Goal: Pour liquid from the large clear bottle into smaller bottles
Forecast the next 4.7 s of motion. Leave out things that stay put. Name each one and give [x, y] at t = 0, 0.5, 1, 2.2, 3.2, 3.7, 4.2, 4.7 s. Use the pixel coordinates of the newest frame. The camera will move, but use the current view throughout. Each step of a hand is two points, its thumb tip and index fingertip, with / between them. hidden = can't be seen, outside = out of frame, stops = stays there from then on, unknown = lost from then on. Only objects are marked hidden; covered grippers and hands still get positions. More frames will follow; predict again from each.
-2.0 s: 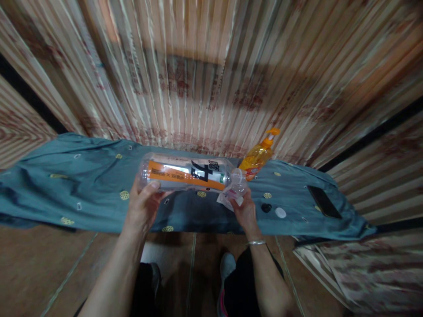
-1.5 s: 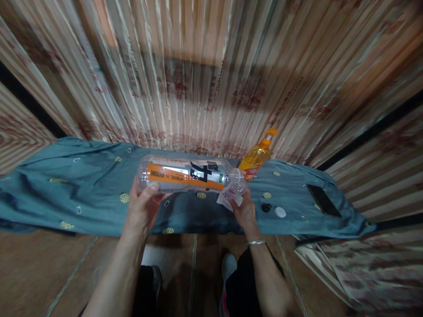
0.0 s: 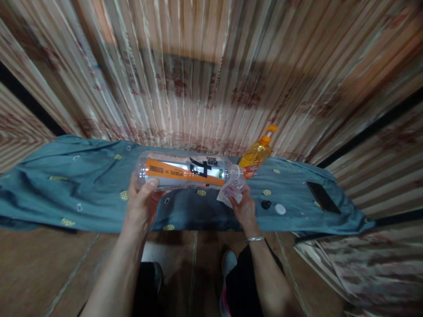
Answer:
left hand: [160, 178]/[150, 168] [162, 177]/[150, 169] [160, 177]/[152, 167] [160, 178]/[152, 168] [163, 176]/[156, 166] [164, 175]/[157, 164] [163, 176]/[158, 164] [165, 175]/[160, 160]

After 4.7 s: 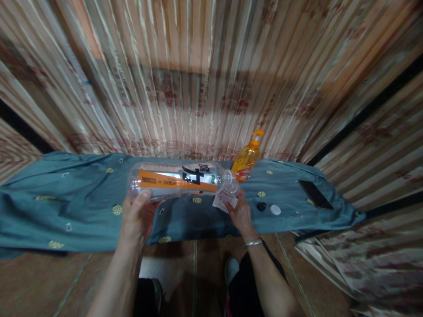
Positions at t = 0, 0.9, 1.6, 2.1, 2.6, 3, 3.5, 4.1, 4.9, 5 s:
left hand: [157, 187]/[151, 172] [154, 188]/[150, 175] [155, 190]/[153, 177] [156, 191]/[154, 186] [157, 193]/[154, 182] [155, 193]/[152, 179] [154, 193]/[150, 176] stops

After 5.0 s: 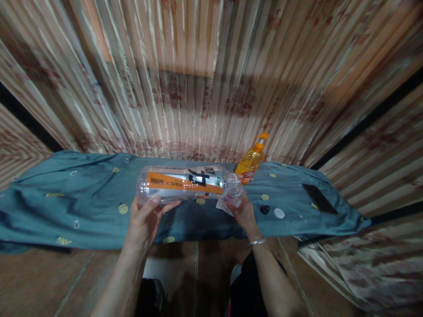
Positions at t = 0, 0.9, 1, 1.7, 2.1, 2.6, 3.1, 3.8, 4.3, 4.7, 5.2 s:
left hand: [161, 193]/[156, 176] [165, 194]/[160, 183] [165, 194]/[161, 185] [165, 194]/[158, 179] stops

